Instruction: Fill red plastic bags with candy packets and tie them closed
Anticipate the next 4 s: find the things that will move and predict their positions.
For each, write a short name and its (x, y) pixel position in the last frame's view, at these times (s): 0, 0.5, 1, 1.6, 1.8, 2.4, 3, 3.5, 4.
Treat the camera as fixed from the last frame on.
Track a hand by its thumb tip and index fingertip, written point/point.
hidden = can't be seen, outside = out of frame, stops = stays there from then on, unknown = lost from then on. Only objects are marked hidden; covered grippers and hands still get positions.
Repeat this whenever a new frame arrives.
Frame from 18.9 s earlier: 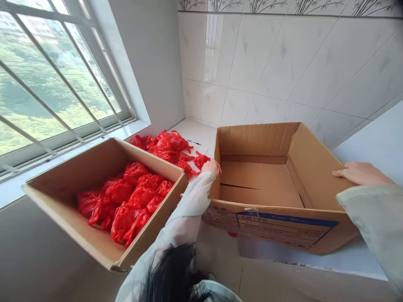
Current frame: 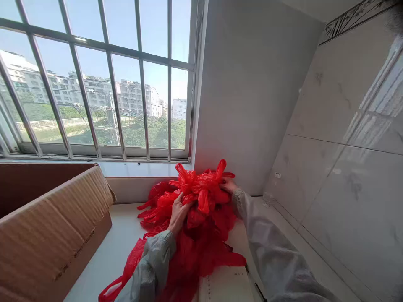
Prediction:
bunch of red plastic bags: (195, 206) (244, 218) (221, 231) (244, 211) (253, 214) (249, 216) (245, 217) (249, 216) (256, 222)
left hand: (196, 197)/(193, 190) (239, 229)/(235, 205) (169, 277)/(168, 249) (222, 199)/(221, 196) (243, 211)/(241, 199) (172, 215)/(169, 197) (182, 216)/(180, 211) (252, 230)/(246, 205) (170, 252)/(168, 237)

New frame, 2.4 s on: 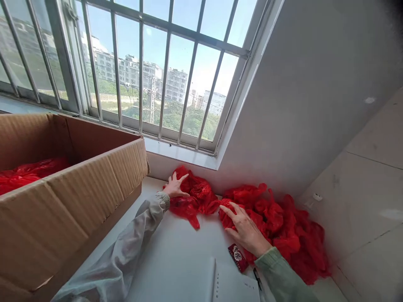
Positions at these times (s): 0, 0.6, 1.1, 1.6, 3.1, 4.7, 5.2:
bunch of red plastic bags: (277, 228) (272, 227) (274, 227) (280, 236) stops
red plastic bag with candy packets: hidden hidden (192, 214) (193, 219) (157, 291) (158, 294) outside
left hand: (194, 199)/(194, 181) (203, 203)/(201, 197) (277, 244)/(273, 215) (187, 231)/(187, 217) (129, 283)/(136, 258) unknown
right hand: (230, 228)/(222, 207) (222, 199)/(216, 195) (290, 218)/(281, 213) (208, 222)/(206, 208) (192, 291)/(191, 266) (209, 280)/(209, 275) outside/(232, 298)

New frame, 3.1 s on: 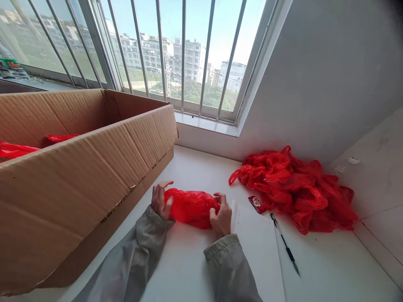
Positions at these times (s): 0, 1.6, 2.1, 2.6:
red plastic bag with candy packets: (191, 208) (192, 209) (188, 218) (178, 214)
right hand: (215, 210)/(213, 197) (228, 203)/(228, 202) (241, 225)/(246, 212) (203, 233)/(192, 228)

